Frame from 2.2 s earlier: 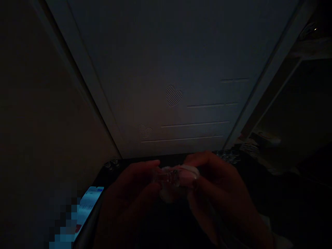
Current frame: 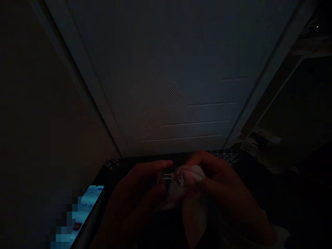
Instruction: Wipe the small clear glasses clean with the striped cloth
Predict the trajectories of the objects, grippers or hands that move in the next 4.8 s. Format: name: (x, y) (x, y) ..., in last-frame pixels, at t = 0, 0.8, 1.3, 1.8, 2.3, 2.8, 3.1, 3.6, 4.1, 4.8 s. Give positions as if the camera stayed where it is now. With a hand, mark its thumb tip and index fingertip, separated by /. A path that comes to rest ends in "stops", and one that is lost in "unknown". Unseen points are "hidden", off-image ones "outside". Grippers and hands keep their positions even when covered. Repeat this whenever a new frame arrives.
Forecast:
small clear stemmed glass: (179, 178) (176, 178) (174, 177) (173, 181) (173, 181) (172, 175) (172, 174) (171, 175) (172, 178) (172, 179)
pink and white striped cloth: (190, 196) (189, 190) (181, 187) (179, 191) (179, 194) (186, 189) (187, 193) (184, 188) (179, 192) (177, 190)
left hand: (162, 180)/(166, 166) (160, 177)/(161, 169) (159, 172)/(158, 171) (162, 168)/(162, 179) (162, 170)/(167, 169) (157, 167)/(161, 162) (157, 166)/(160, 162) (157, 166)/(162, 161) (158, 167)/(165, 164) (157, 167)/(164, 164)
right hand: (179, 176)/(184, 178) (182, 175)/(182, 175) (185, 173)/(175, 175) (178, 181)/(164, 183) (179, 184)/(165, 185) (177, 173)/(183, 177) (178, 170)/(176, 174) (179, 171)/(166, 173) (179, 177)/(166, 180) (177, 180)/(167, 182)

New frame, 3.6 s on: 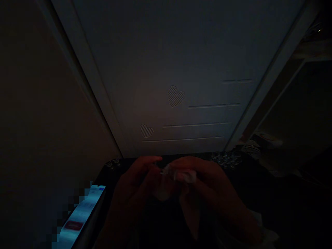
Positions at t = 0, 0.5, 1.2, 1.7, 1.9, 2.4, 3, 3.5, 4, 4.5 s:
pink and white striped cloth: (183, 188) (179, 192) (177, 190) (175, 192) (176, 193) (180, 192) (175, 191) (179, 183) (174, 186) (175, 209)
left hand: (158, 166)/(162, 162) (158, 167)/(165, 164) (157, 167)/(165, 164) (159, 166)/(166, 170) (159, 166)/(166, 167) (158, 167)/(164, 164) (161, 169)/(166, 166) (160, 167)/(162, 160) (160, 170)/(166, 159) (162, 178)/(166, 164)
right hand: (179, 172)/(166, 173) (179, 177)/(166, 179) (177, 180)/(167, 182) (176, 184)/(160, 180) (174, 182)/(161, 176) (171, 181)/(165, 178) (173, 184)/(157, 177) (175, 174)/(164, 174) (175, 174)/(159, 173) (176, 175)/(168, 174)

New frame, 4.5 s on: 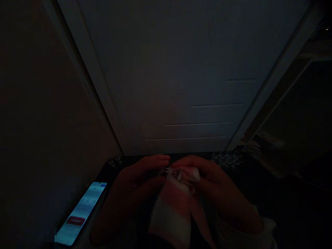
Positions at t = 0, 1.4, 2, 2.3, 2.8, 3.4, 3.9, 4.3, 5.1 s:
small clear stemmed glass: (177, 176) (178, 170) (178, 167) (177, 165) (176, 165) (176, 167) (177, 166) (177, 165) (178, 168)
pink and white striped cloth: (177, 206) (188, 203) (181, 182) (180, 175) (184, 182) (185, 180) (185, 179) (188, 185) (184, 180)
left hand: (165, 176)/(169, 163) (163, 172)/(169, 159) (163, 163)/(167, 156) (164, 166)/(168, 155) (162, 166)/(163, 154) (162, 159)/(163, 159) (164, 166)/(164, 156) (164, 169)/(165, 158) (163, 169)/(163, 158)
right hand: (178, 173)/(170, 172) (177, 170)/(175, 169) (179, 167)/(186, 166) (179, 163)/(183, 163) (179, 164)/(184, 165) (181, 166)/(183, 166) (184, 166)/(184, 163) (181, 164)/(185, 164) (181, 169)/(184, 164)

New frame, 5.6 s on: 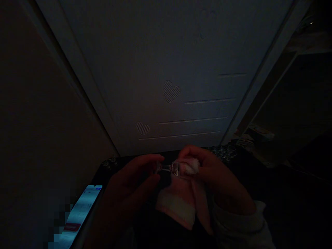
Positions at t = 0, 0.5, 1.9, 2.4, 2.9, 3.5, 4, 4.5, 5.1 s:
small clear stemmed glass: (175, 169) (175, 171) (167, 157) (172, 156) (172, 158) (171, 157) (177, 156) (181, 159) (177, 158)
pink and white striped cloth: (183, 194) (181, 192) (182, 172) (179, 168) (183, 170) (180, 164) (182, 164) (185, 170) (181, 173)
left hand: (160, 172)/(161, 161) (162, 178)/(163, 162) (158, 166)/(152, 159) (161, 178)/(163, 166) (160, 178)/(162, 167) (161, 176)/(163, 164) (168, 173)/(180, 171) (175, 178)/(183, 174) (163, 174)/(168, 162)
right hand: (174, 172)/(181, 165) (174, 173)/(181, 159) (182, 147)/(178, 155) (177, 156)/(175, 159) (186, 143)/(184, 146) (179, 154)/(181, 149) (181, 149)/(176, 154) (186, 141)/(180, 158) (181, 150)/(181, 154)

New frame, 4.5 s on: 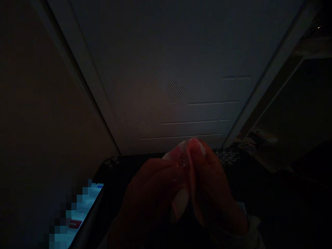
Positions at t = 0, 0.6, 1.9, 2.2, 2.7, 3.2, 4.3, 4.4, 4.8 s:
pink and white striped cloth: (187, 171) (183, 173) (182, 156) (179, 151) (179, 152) (181, 159) (184, 156) stops
left hand: (177, 178)/(185, 175) (165, 173)/(171, 162) (168, 169)/(176, 161) (167, 171)/(174, 160) (170, 175)/(175, 166) (174, 177)/(179, 169) (169, 173)/(166, 161) (169, 173)/(166, 161) (168, 172)/(166, 164)
right hand: (188, 143)/(182, 158) (184, 151)/(183, 155) (189, 147)/(195, 166) (186, 149)/(188, 166) (184, 152)/(184, 164) (189, 149)/(185, 165) (180, 157)/(183, 163) (180, 157)/(182, 163) (189, 155)/(180, 162)

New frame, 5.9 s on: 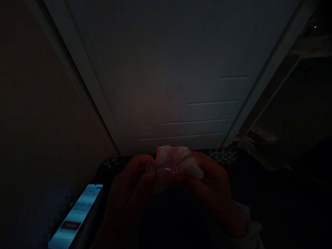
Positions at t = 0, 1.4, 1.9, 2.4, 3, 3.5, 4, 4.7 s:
small clear stemmed glass: (170, 167) (169, 164) (168, 162) (168, 161) (169, 161) (170, 160) (170, 158) (175, 156)
pink and white striped cloth: (178, 162) (173, 158) (173, 158) (174, 159) (174, 159) (174, 159) (174, 158) (175, 154)
left hand: (152, 167)/(158, 171) (148, 173)/(148, 161) (148, 171)/(151, 159) (149, 169)/(151, 159) (149, 169)/(152, 157) (150, 168)/(152, 156) (152, 168)/(153, 157) (155, 170)/(163, 160)
right hand: (176, 170)/(177, 180) (171, 180)/(169, 170) (175, 168)/(169, 168) (172, 169)/(169, 167) (173, 168)/(171, 168) (172, 168)/(175, 165) (175, 154)/(174, 165) (172, 163)/(178, 164)

